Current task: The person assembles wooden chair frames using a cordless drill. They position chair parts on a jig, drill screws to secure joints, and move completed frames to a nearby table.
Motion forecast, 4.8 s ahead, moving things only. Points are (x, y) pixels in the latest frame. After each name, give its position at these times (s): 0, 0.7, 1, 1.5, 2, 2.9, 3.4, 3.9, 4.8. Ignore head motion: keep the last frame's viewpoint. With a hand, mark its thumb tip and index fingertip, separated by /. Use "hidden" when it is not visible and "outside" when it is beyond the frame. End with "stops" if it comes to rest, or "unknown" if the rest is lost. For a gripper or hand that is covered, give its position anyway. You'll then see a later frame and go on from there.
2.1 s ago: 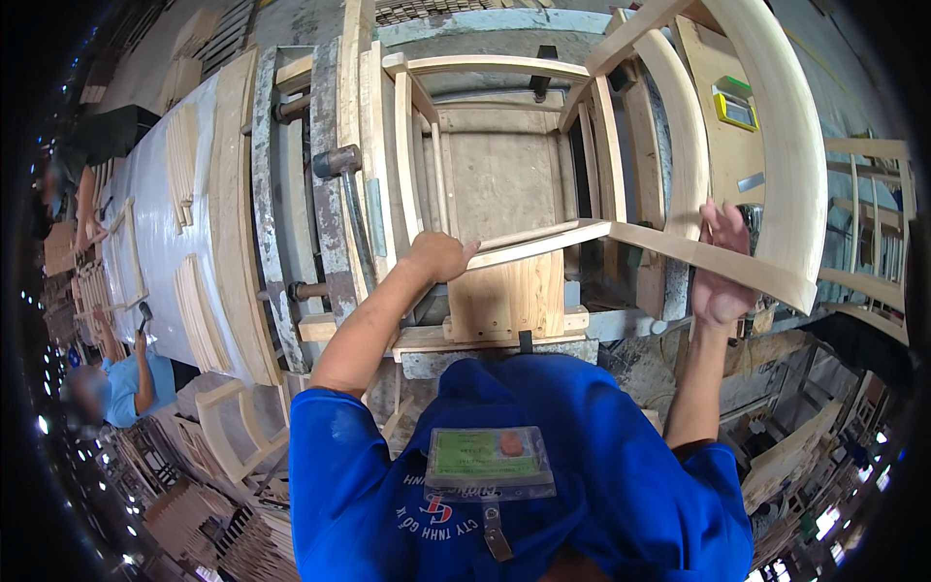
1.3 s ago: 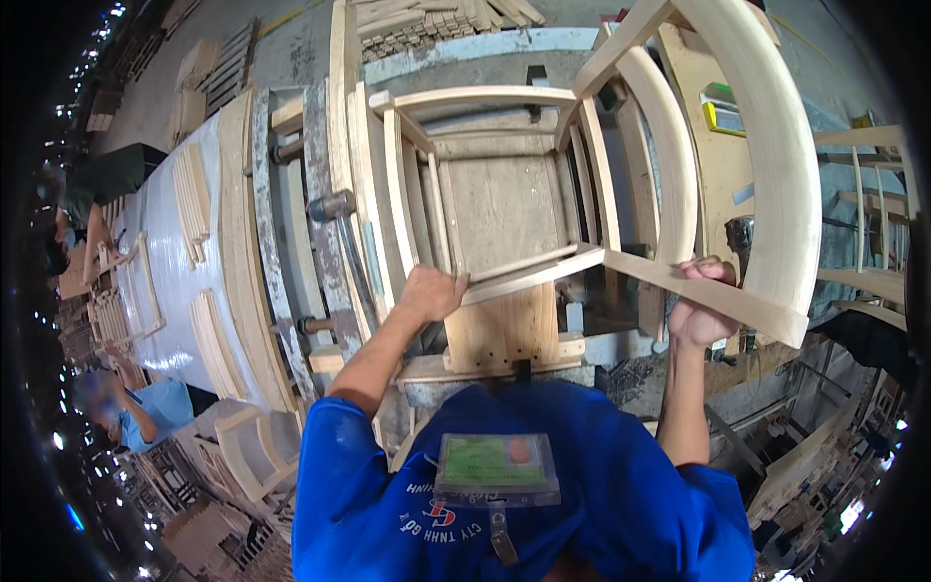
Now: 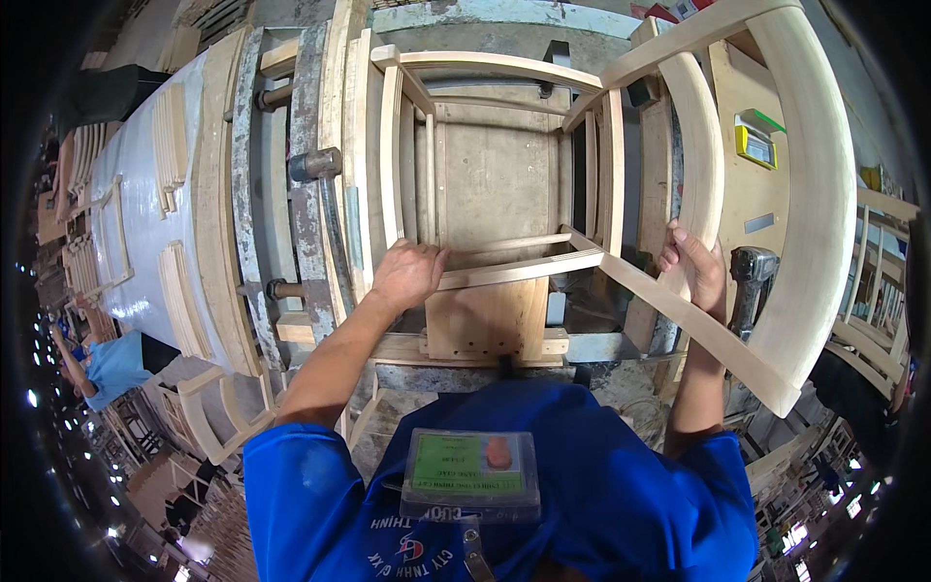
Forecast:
dark rubber mallet: (327, 205) (327, 205) (327, 205) (327, 205) (327, 205) (327, 198) (326, 215) (452, 269) (433, 196)
left hand: (445, 254)/(436, 260) (559, 252)/(551, 255) (559, 252)/(550, 254) (564, 248)/(558, 249) (563, 252)/(553, 251) (338, 213)/(314, 206) (345, 198)/(349, 206) (415, 297)/(426, 286) (314, 303)/(321, 297)
right hand: (679, 233)/(676, 221) (683, 229)/(671, 221) (708, 228)/(683, 219) (712, 366)/(725, 354) (711, 367)/(726, 355) (696, 369)/(732, 362) (623, 369)/(635, 342) (476, 326)/(486, 327) (501, 311)/(505, 318)

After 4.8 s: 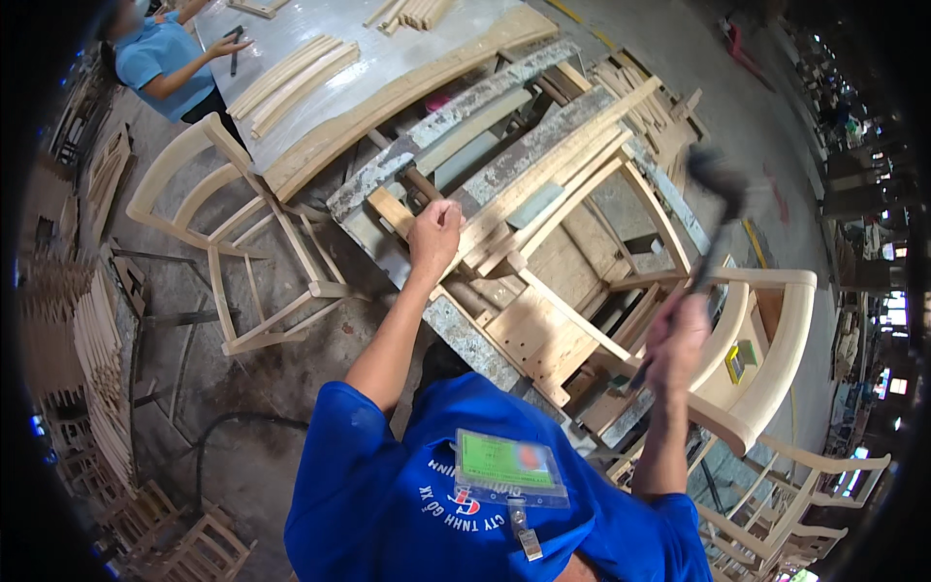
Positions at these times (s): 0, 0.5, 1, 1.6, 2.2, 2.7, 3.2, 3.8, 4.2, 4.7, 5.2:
dark rubber mallet: (716, 240) (669, 262) (858, 163) (692, 197) (523, 187) (496, 179) (507, 184) (503, 197) stops
left hand: (455, 207)/(456, 210) (490, 200)/(488, 200) (557, 280)/(547, 274) (587, 264)/(577, 263) (527, 204)/(517, 190) (503, 201)/(493, 190) (511, 200)/(502, 193) (515, 200)/(514, 185) (502, 240)/(500, 215) (574, 324)/(580, 301) (572, 336)/(578, 308)
right hand: (690, 300)/(666, 313) (632, 322)/(621, 336) (867, 176)/(833, 152) (668, 238)/(652, 255) unknown

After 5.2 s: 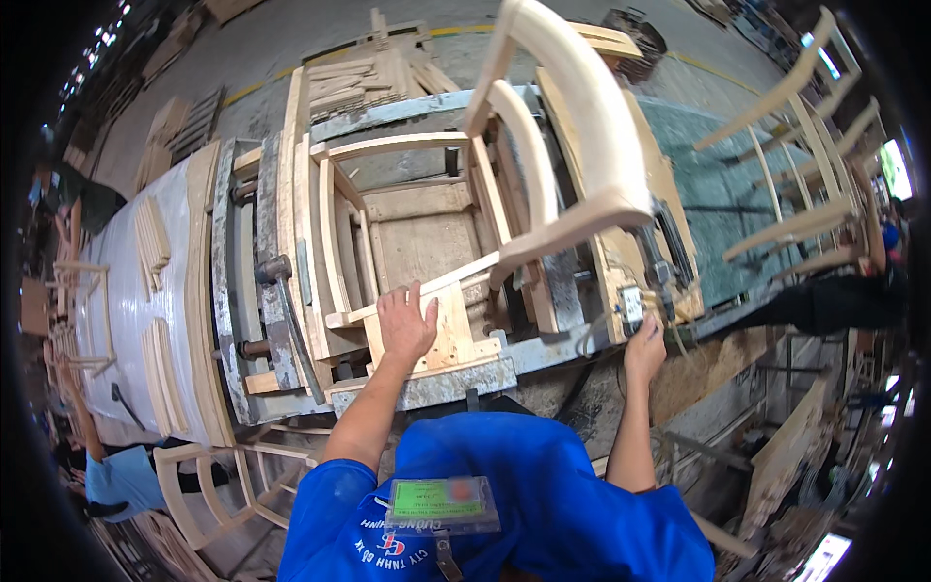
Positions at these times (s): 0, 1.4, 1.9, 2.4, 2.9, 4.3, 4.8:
left hand: (435, 302)/(416, 281) (440, 307)/(421, 287) (438, 302)/(419, 283) (439, 304)/(420, 285) (441, 298)/(421, 280) (432, 299)/(415, 285) (504, 271)/(499, 255)
right hand: (650, 314)/(650, 317) (662, 323)/(653, 334) (608, 352)/(612, 351) (631, 274)/(619, 265) (655, 228)/(671, 215) (694, 199)/(686, 213) (800, 162)/(775, 167)

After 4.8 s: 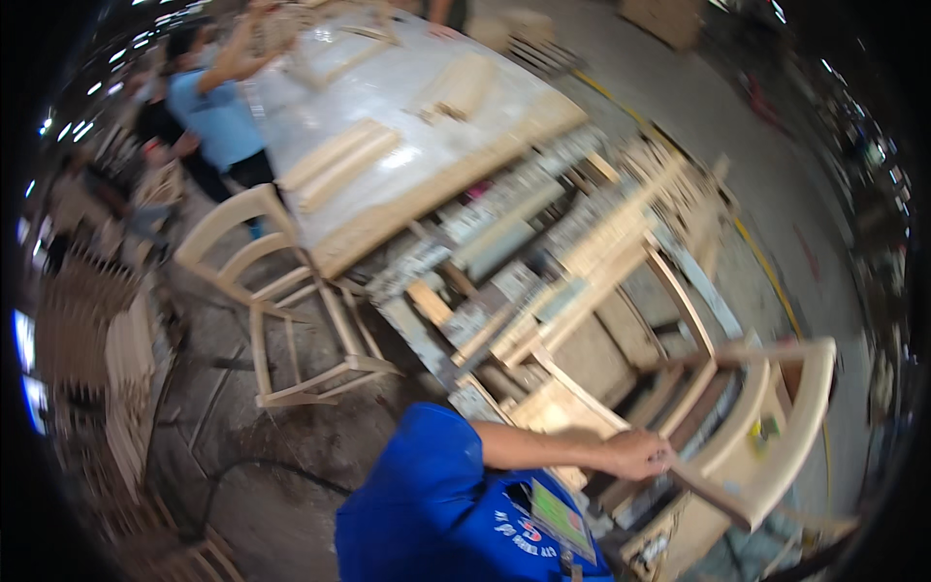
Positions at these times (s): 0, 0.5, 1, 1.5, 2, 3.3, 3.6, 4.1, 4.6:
gray pneumatic nail gun: hidden (706, 444) (673, 425) (672, 431) (675, 431) (702, 387) (701, 382) (660, 326) (656, 300)
left hand: (662, 468)/(664, 454) (694, 458)/(694, 473) (674, 431)/(681, 450) (677, 433)/(685, 451) (681, 432)/(689, 454) (668, 360)/(674, 373) (668, 357)/(674, 373) (623, 308)/(638, 316) (621, 289)/(637, 294)
right hand: (809, 567)/(799, 559) (715, 404)/(713, 418) (668, 386)/(664, 405) (667, 391)/(664, 410) (671, 390)/(669, 409) (692, 399)/(692, 370) (690, 395)/(692, 368) (658, 339)/(644, 317) (653, 315)/(650, 298)

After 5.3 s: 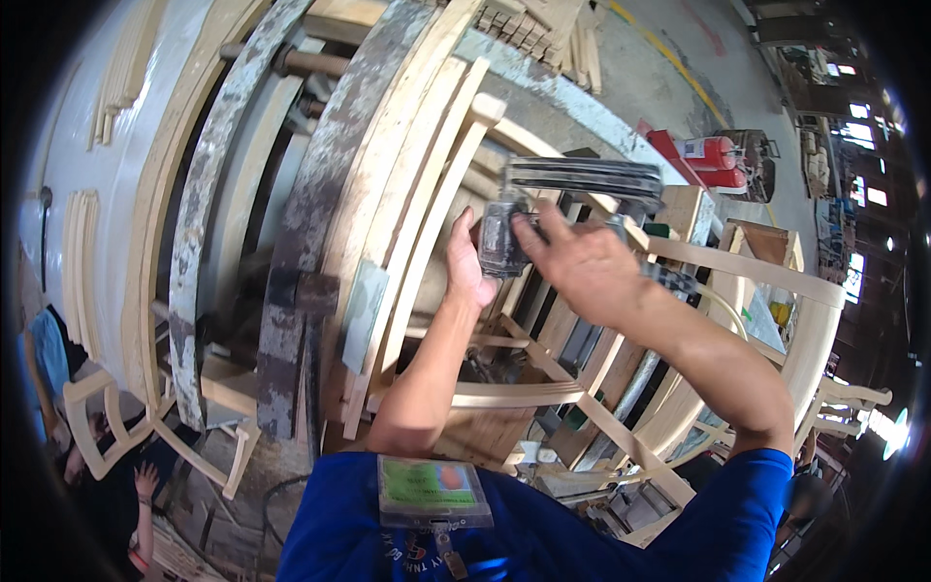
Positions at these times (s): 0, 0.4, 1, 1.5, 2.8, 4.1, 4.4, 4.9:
gray pneumatic nail gun: (560, 212) (495, 338) (462, 371) (464, 378) (478, 247) (457, 228) (494, 257) (527, 257)
left hand: (463, 212)/(499, 206) (482, 361)/(491, 366) (449, 387)/(459, 397) (459, 400)/(472, 391) (469, 144)/(440, 83) (462, 145)/(448, 83) (451, 142)/(442, 81) (449, 141)/(438, 80)
right hand: (568, 268)/(524, 215) (510, 299)/(487, 316) (477, 325)/(452, 336) (487, 333)/(459, 342) (475, 226)/(468, 248) (454, 206)/(447, 223) (501, 232)/(477, 244) (543, 232)/(513, 239)

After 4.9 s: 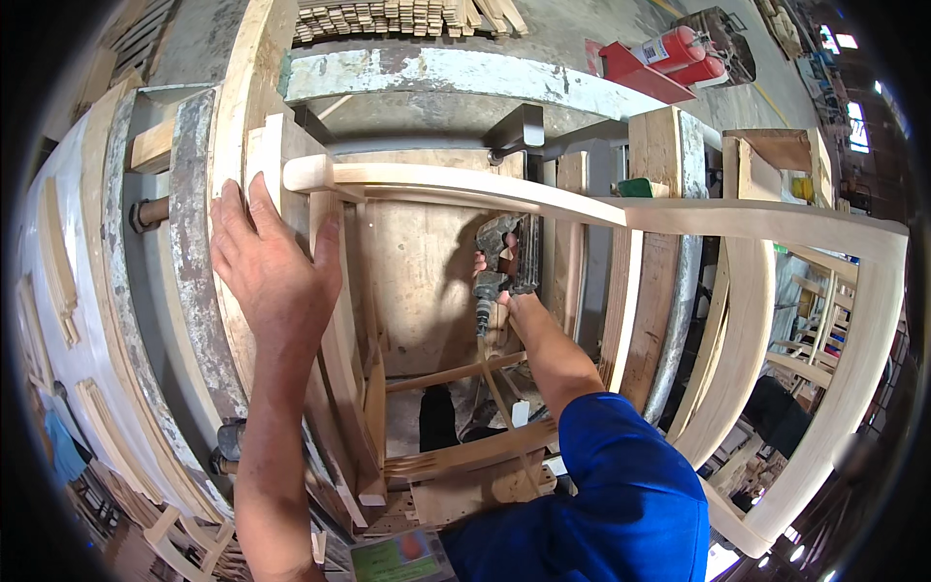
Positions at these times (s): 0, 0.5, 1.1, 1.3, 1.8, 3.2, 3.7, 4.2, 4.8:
gray pneumatic nail gun: (505, 262) (517, 263) (416, 349) (418, 351) (450, 339) (525, 305) (578, 485) (653, 548) (725, 414)
left hand: (313, 221)/(254, 172) (326, 215)/(262, 168) (323, 218)/(261, 173) (321, 230)/(256, 179) (318, 223)/(252, 178) (340, 211)/(281, 163) (428, 304)/(391, 258) (500, 439)/(467, 417) (506, 435)/(474, 415)
right hand: (512, 227)/(482, 248) (507, 241)/(491, 263) (401, 342)/(415, 332) (402, 346)/(414, 334) (435, 334)/(450, 322) (535, 296)/(517, 267) (580, 509)/(582, 470) (648, 565)/(658, 545) (718, 412)/(740, 393)

